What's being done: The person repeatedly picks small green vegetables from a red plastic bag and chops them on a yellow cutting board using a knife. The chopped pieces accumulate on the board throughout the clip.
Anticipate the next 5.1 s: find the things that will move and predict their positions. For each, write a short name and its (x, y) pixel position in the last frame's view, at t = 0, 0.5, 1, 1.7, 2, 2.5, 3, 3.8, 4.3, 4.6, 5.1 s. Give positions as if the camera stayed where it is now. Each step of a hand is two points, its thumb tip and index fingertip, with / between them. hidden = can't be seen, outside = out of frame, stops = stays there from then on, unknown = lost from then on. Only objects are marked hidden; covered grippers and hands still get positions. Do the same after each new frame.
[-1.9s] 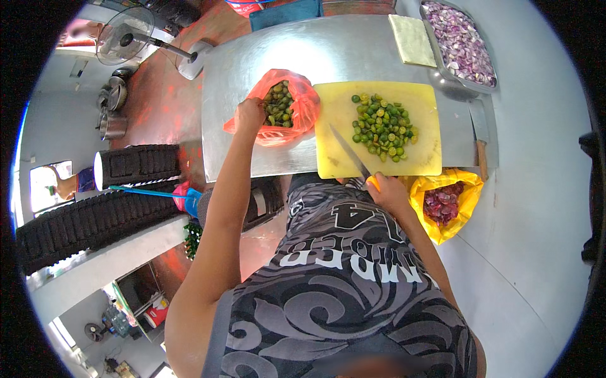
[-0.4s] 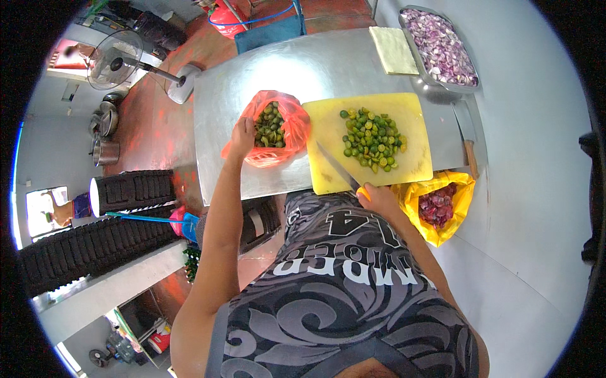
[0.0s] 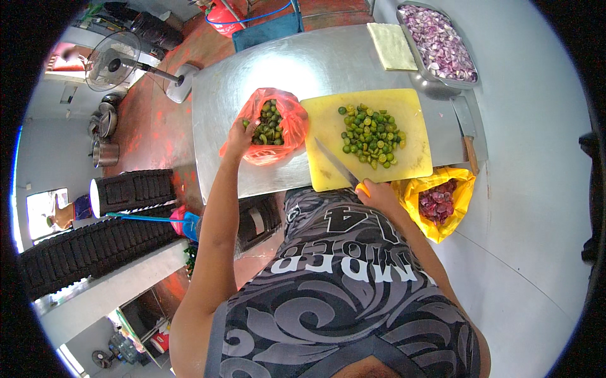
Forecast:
knife with orange handle: (343, 170) (343, 170) (361, 162) (351, 167) (350, 164) (337, 145) (356, 175) (361, 161) (352, 160) (346, 165) (351, 168)
small green calamansi: (245, 123) (250, 125) (276, 131) (333, 158) (331, 157) (332, 158) (337, 158) hidden hidden hidden hidden
left hand: (257, 120)/(248, 126) (262, 126)/(256, 125) (273, 128)/(277, 124) (337, 161)/(332, 155) (337, 160)/(333, 153) (338, 162)/(334, 154) (339, 164)/(337, 156) (249, 147)/(249, 140) (252, 148)/(250, 134) (258, 149)/(259, 138) (254, 142)/(252, 131)
right hand: (357, 191)/(366, 188) (356, 191)/(364, 187) (369, 181)/(378, 180) (362, 188)/(373, 184) (361, 186)/(372, 183) (348, 168)/(355, 166) (363, 195)/(370, 185) (371, 182)/(382, 181) (362, 185)/(373, 185) stops

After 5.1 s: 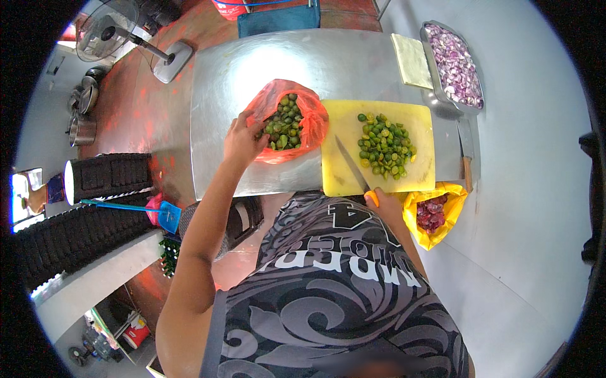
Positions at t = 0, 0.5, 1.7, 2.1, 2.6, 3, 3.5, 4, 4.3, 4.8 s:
knife with orange handle: (358, 174) (363, 173) (355, 155) (357, 182) (357, 177) (367, 173) (360, 175) (353, 174) (352, 173) (362, 173)
small green calamansi: (259, 134) (294, 131) (343, 159) (344, 158) hidden hidden hidden hidden hidden hidden
small green calamansi: hidden hidden hidden hidden hidden hidden hidden (275, 118) (274, 116) (294, 123)
left hand: (265, 137)/(263, 124) (291, 138)/(295, 123) (346, 163)/(345, 155) (345, 163)/(346, 156) (289, 137)/(288, 132) (277, 127)/(278, 118) (292, 144)/(292, 133) (275, 118)/(277, 113) (274, 116)/(277, 113) (290, 127)/(294, 116)
right hand: (366, 196)/(375, 196) (369, 196)/(377, 195) (357, 173)/(365, 175) (362, 205)/(372, 202) (364, 200)/(372, 197) (373, 196)/(382, 196) (367, 198)/(375, 199) (362, 198)/(370, 197) (361, 196)/(369, 194) (366, 194)/(375, 194)

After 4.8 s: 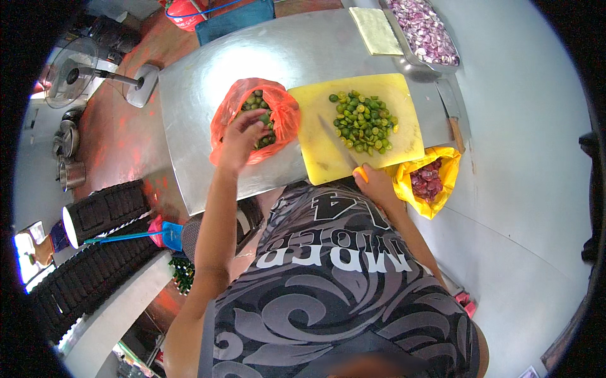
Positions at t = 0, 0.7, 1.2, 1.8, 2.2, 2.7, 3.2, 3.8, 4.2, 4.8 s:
knife with orange handle: (347, 154) (346, 160) (328, 136) (341, 165) (344, 153) (338, 158) stops
small green calamansi: (264, 119) (326, 148) (326, 145) hidden hidden hidden hidden hidden hidden hidden
left hand: (261, 124)/(263, 112) (328, 151)/(325, 143) (327, 150)/(325, 144) (276, 135)/(274, 131) (264, 140)/(254, 136) (259, 130)/(258, 120) (253, 123)/(253, 118) (250, 128)/(251, 119) (250, 129)/(253, 124) (248, 126)/(250, 125)
right hand: (355, 174)/(364, 172) (357, 185)/(367, 182) (337, 156)/(343, 155) (354, 189)/(363, 184) (357, 175)/(364, 172) (350, 178)/(358, 175) stops

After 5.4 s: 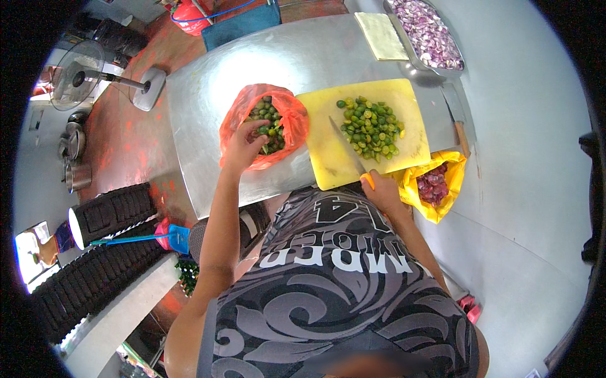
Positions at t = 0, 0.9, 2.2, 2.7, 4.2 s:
knife with orange handle: (353, 156) (346, 162) (334, 170) (346, 164) (332, 145)
small green calamansi: (262, 131) (328, 149) (337, 143) (337, 143) hidden
small green calamansi: hidden hidden (255, 136) (255, 131) (326, 152)
left hand: (268, 137)/(268, 122) (330, 154)/(328, 144) (259, 141)/(254, 134) (250, 136)/(255, 123) (327, 155)/(325, 147)
right hand: (362, 181)/(372, 179) (357, 186)/(367, 182) (349, 192)/(357, 187) (359, 185)/(366, 182) (341, 166)/(349, 163)

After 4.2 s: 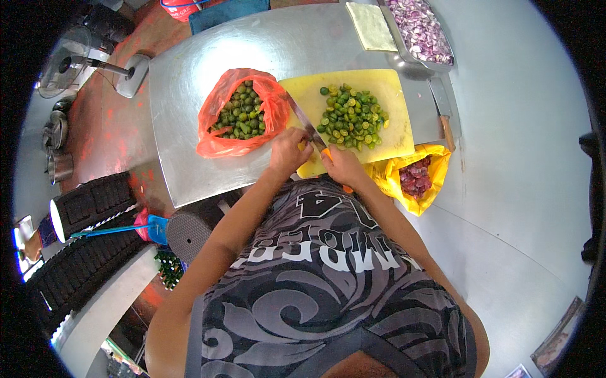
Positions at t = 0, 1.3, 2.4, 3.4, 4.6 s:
knife with orange handle: (313, 133) (326, 155) (336, 142) (333, 148) (330, 157)
small green calamansi: hidden hidden (238, 117) (312, 135) (311, 136)
left hand: (307, 142)/(305, 135) (256, 125)/(251, 115) (242, 114)/(245, 111) (311, 141)/(308, 127) (313, 140)/(310, 133)
right hand: (322, 154)/(330, 152) (339, 175)/(347, 173) (343, 163)/(352, 162) (341, 173)/(351, 170) (339, 182)/(350, 179)

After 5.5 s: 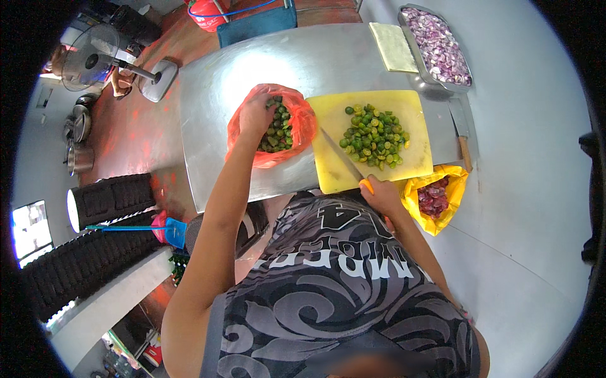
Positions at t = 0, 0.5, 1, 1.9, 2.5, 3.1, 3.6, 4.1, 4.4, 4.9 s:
knife with orange handle: (350, 165) (356, 160) (340, 173) (353, 174) (352, 174) (341, 155) (351, 181) (349, 172) (355, 164) (359, 165)
small green calamansi: (271, 102) (265, 120) (259, 120) (334, 159) (335, 157) (333, 160) (332, 160) hidden hidden hidden
left hand: (272, 106)/(270, 96) (260, 123)/(266, 116) (262, 122)/(263, 118) (336, 165)/(332, 156) (332, 167)/(328, 160) (335, 164)/(332, 156) (333, 162)/(331, 154) (268, 121)/(269, 115) (277, 98)/(274, 92) (281, 124)/(281, 114)
right hand: (361, 187)/(370, 185) (366, 180)/(374, 179) (354, 193)/(362, 188) (362, 197)/(372, 192) (361, 198)/(372, 190) (351, 180)/(358, 178) (361, 205)/(370, 203) (358, 191)/(365, 190) (364, 186)/(373, 185) (366, 188)/(374, 188)

